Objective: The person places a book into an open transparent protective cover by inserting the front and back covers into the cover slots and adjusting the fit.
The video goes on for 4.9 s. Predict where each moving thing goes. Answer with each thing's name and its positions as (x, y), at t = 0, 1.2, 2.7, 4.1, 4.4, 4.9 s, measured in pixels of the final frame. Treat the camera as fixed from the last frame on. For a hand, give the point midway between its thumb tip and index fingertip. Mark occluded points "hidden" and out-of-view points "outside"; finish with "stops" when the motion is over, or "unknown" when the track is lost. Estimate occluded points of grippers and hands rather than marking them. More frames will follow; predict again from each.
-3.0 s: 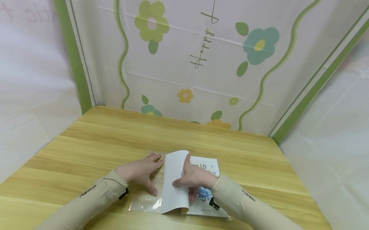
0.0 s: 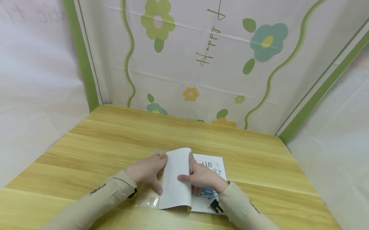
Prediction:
right hand: (185, 165) (184, 170) (184, 171) stops

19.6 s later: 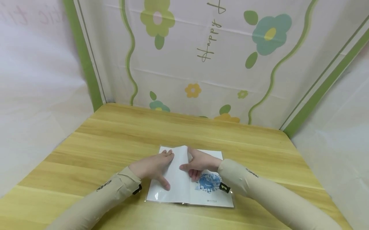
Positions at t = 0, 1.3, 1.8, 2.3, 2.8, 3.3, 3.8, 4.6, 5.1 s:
right hand: (181, 161) (185, 160) (184, 165) (184, 159) (179, 157) (182, 157) (180, 158) (206, 154) (208, 154)

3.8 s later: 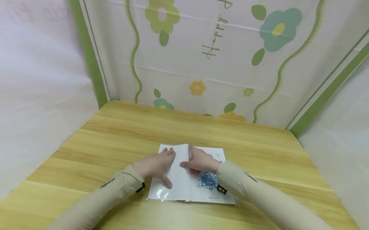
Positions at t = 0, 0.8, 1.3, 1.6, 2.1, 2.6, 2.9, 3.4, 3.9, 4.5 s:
right hand: (184, 156) (210, 153) (212, 152) (214, 155) (215, 156) (215, 155) (215, 155) (214, 155) (216, 155) (219, 153)

